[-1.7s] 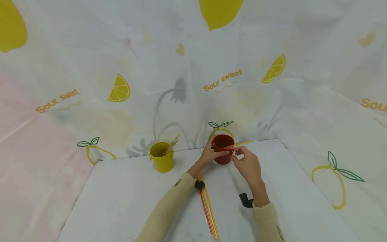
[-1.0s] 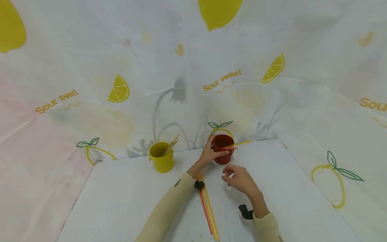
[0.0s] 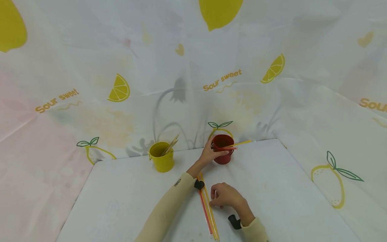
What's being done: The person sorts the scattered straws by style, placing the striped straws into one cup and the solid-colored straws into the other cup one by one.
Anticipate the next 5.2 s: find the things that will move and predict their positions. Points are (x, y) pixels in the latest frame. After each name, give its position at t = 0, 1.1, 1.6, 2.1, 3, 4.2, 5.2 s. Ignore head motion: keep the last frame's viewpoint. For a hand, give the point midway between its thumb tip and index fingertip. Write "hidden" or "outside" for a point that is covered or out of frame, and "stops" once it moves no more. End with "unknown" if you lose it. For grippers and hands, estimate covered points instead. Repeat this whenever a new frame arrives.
yellow-orange straw: (210, 206) (219, 202) (224, 204) (229, 205) (228, 174) (241, 134) (234, 139)
right hand: (208, 204) (216, 205) (222, 206) (225, 205) (228, 184) (233, 140) (227, 145)

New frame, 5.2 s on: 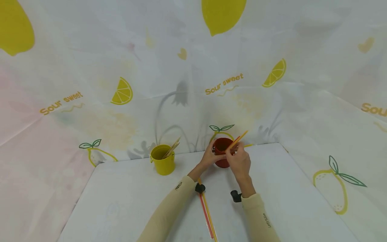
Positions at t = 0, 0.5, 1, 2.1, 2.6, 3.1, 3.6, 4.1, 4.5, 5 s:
yellow-orange straw: (207, 210) (207, 210) (207, 210) (207, 210) (207, 210) (213, 210) (220, 209) (229, 207) (232, 204) (233, 181)
right hand: (228, 148) (227, 151) (227, 155) (207, 188) (204, 199) (207, 201) (213, 203) (222, 204) (224, 200) (228, 180)

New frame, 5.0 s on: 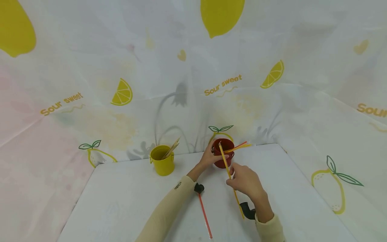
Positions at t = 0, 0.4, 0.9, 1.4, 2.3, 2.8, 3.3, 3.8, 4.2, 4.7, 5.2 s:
yellow-orange straw: (232, 181) (233, 158) (241, 137) (235, 143) (223, 150) stops
red straw: (204, 210) (204, 210) (204, 210) (204, 210) (204, 210) (204, 210) (204, 210) (204, 210) (204, 210) (205, 209) (210, 205)
right hand: (227, 180) (230, 158) (235, 139) (231, 145) (226, 154) (222, 159) (215, 171) (207, 189) (203, 200) (203, 204) (206, 203)

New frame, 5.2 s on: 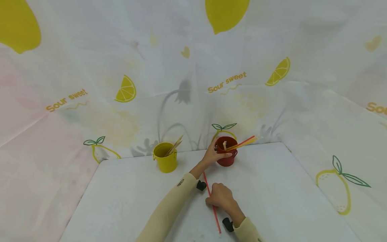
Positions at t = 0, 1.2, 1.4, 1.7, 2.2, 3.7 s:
red straw: (212, 202) (229, 202) (229, 196) (230, 174) (243, 144) (231, 147)
right hand: (208, 201) (226, 203) (225, 199) (227, 182) (236, 153) (229, 149)

